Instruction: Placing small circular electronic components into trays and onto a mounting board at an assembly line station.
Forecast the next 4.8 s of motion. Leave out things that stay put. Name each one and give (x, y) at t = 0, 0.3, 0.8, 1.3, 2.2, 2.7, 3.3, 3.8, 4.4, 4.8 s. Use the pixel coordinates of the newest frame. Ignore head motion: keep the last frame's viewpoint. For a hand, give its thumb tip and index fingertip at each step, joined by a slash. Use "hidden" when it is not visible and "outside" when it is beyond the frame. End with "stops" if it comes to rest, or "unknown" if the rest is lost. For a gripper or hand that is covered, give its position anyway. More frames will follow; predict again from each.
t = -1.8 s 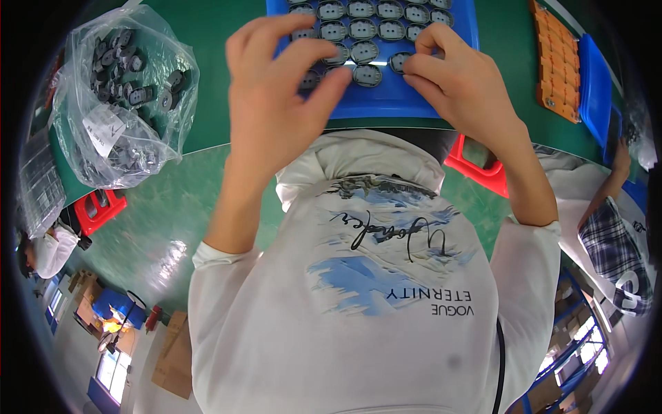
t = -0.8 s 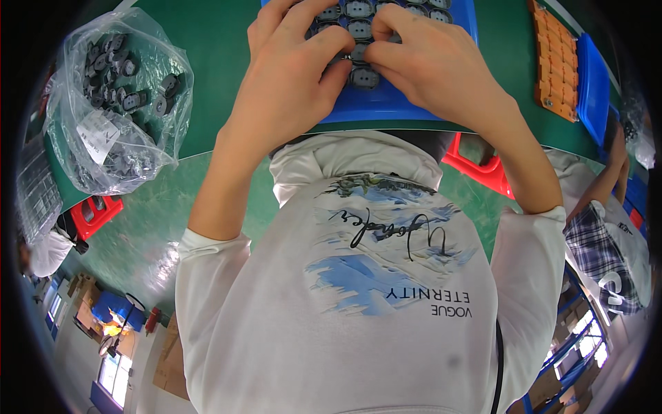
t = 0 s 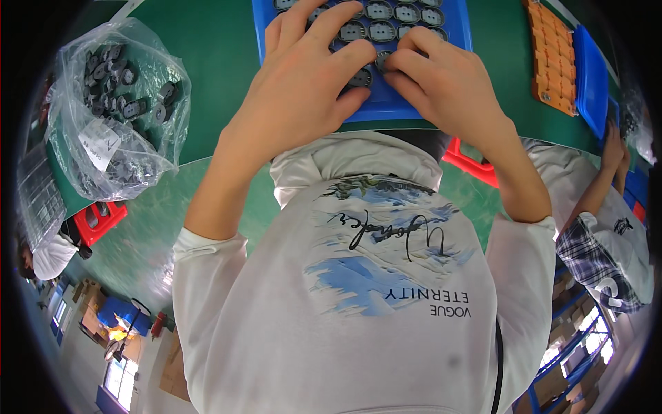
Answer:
gray oval component: (384, 62) (400, 66) (392, 70) (393, 63) (380, 55) stops
gray oval component: hidden hidden hidden hidden hidden (453, 60) (511, 87) (492, 85) (487, 78) (496, 62)
left hand: (376, 74)/(380, 51) (369, 78)/(372, 50) (355, 56)/(356, 46) (350, 60)/(352, 50) (364, 55)/(371, 42) (362, 29)/(365, 19) (344, 25)/(354, 13) (347, 90)/(368, 67) (344, 87)/(359, 57) (258, 86)/(249, 67)
right hand: (393, 77)/(396, 68) (400, 80)/(405, 71) (417, 78)/(409, 62) (403, 81)/(402, 71) (396, 69)/(392, 58) (418, 52)/(417, 37) (510, 85)/(509, 71) (488, 88)/(496, 71) (486, 95)/(498, 84) (490, 66)/(503, 70)

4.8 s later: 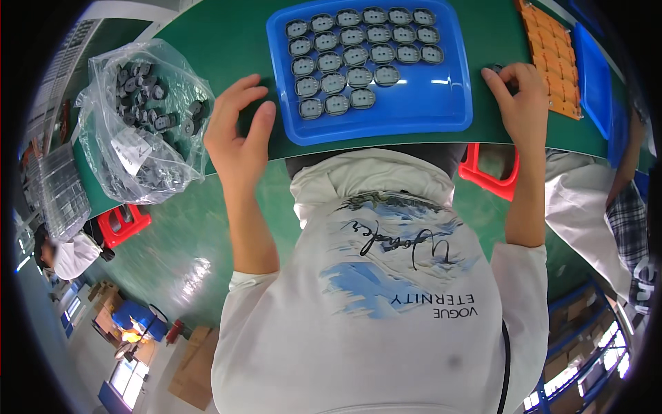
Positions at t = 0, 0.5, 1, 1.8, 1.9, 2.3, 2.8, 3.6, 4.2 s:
gray oval component: (494, 71) (493, 66) (497, 78) (409, 101) (403, 99) (389, 98) stops
left hand: (275, 108)/(266, 91) (358, 107)/(352, 72) (340, 102)/(338, 52) (285, 112)/(277, 52) (253, 104)/(236, 63) (179, 107)/(167, 94) (210, 109)/(198, 91) unknown
right hand: (489, 76)/(503, 79) (495, 73)/(499, 54) (501, 91)/(495, 62) (425, 116)/(426, 105) (417, 114)/(419, 105) (404, 111)/(406, 106) (387, 79)/(379, 67) (350, 79)/(358, 60) (406, 63)/(396, 39)

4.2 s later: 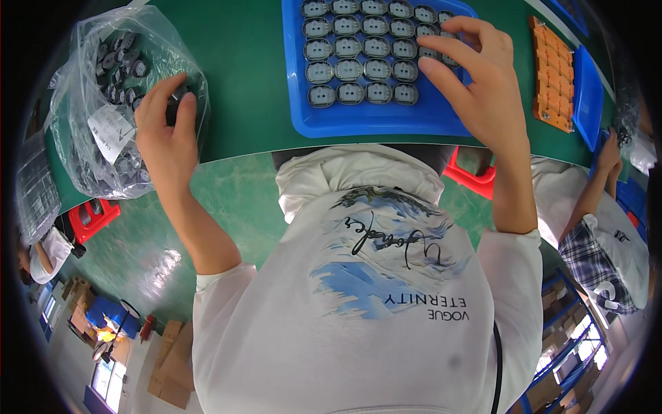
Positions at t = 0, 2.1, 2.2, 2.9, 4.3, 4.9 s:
gray oval component: (177, 100) (175, 83) (199, 75) hidden (409, 69) (436, 75)
left hand: (188, 96)/(181, 76) (195, 96)/(186, 67) (222, 92)/(211, 59) (256, 50)/(258, 25) (374, 79)/(380, 67) (416, 83)/(417, 78)
right hand: (430, 63)/(425, 37) (496, 122)/(490, 102) (486, 126)/(476, 105) (496, 103)/(498, 81) (465, 107)/(469, 100) unknown

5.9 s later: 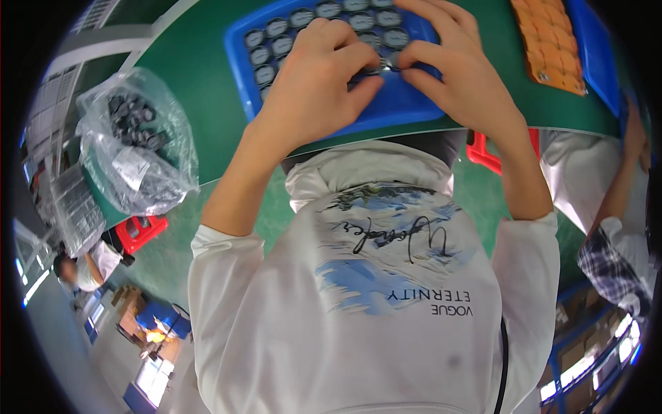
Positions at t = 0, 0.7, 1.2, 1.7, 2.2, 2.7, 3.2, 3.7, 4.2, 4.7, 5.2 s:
gray oval component: hidden (151, 135) (358, 124) (227, 102) (264, 94) (384, 84) (374, 88) (361, 88) (386, 93) (390, 83) (385, 89)
gray oval component: hidden hidden (420, 109) (487, 80) (471, 72) (408, 88) (402, 83) (385, 86) (396, 84) (407, 81) (398, 88)
left hand: (369, 78)/(367, 67) (164, 136)/(147, 131) (363, 141)/(333, 96) (231, 121)/(211, 100) (265, 116)/(257, 104) (382, 103)/(385, 99) (348, 98)/(349, 88) (356, 101)/(354, 95) (376, 111)/(379, 90) (385, 93)/(378, 87) (382, 96)/(381, 87)
right hand: (416, 73)/(411, 64) (512, 53)/(507, 48) (434, 131)/(423, 84) (493, 92)/(497, 65) (480, 92)/(480, 82) (421, 97)/(416, 89) (405, 95)/(408, 83) (386, 89)/(391, 79) (423, 91)/(438, 80) (418, 92)/(418, 84) (417, 100)/(422, 90)

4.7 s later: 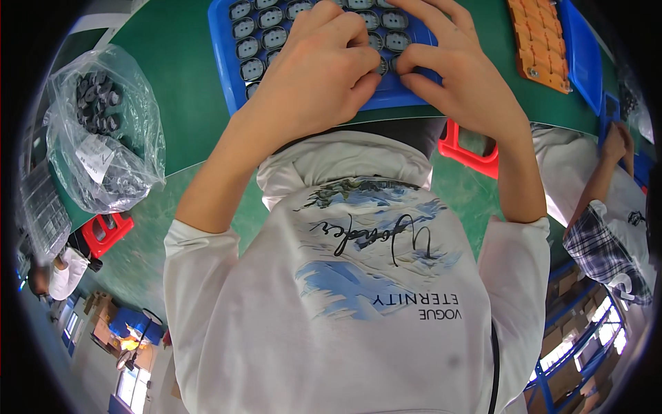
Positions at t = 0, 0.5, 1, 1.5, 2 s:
blue plastic tray: (323, 29) (323, 29) (316, 31) outside hidden
left hand: (376, 76)/(370, 69) (371, 80)/(372, 70) (206, 68)/(186, 46) outside unknown
right hand: (412, 77)/(412, 69) (412, 84)/(418, 75) (424, 50)/(426, 23) outside unknown

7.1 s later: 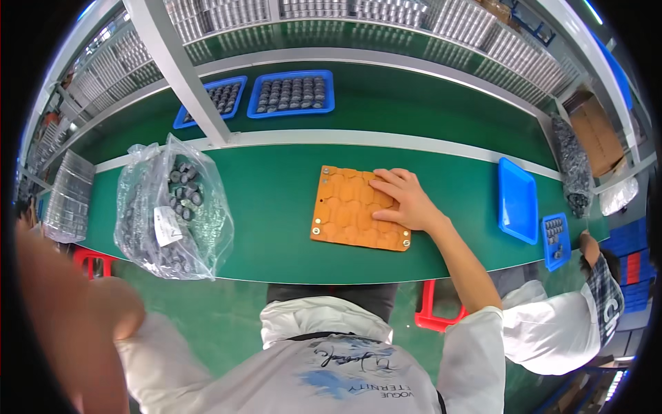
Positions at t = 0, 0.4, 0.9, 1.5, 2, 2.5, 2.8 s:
orange mounting board: (361, 208) (352, 213) (360, 217) (388, 254) (305, 246) (357, 225) (369, 218)
left hand: (100, 285)/(79, 211) (223, 198)/(201, 176) (224, 161)/(211, 151) (231, 158)/(221, 150) (217, 158)/(211, 148) (216, 158)/(212, 149) (206, 168)/(203, 161)
right hand: (383, 216)/(380, 183) (372, 213)/(370, 186) (387, 211)/(383, 190) (392, 305)/(412, 266) (315, 277)/(298, 240) (377, 213)/(381, 181) (390, 214)/(400, 180)

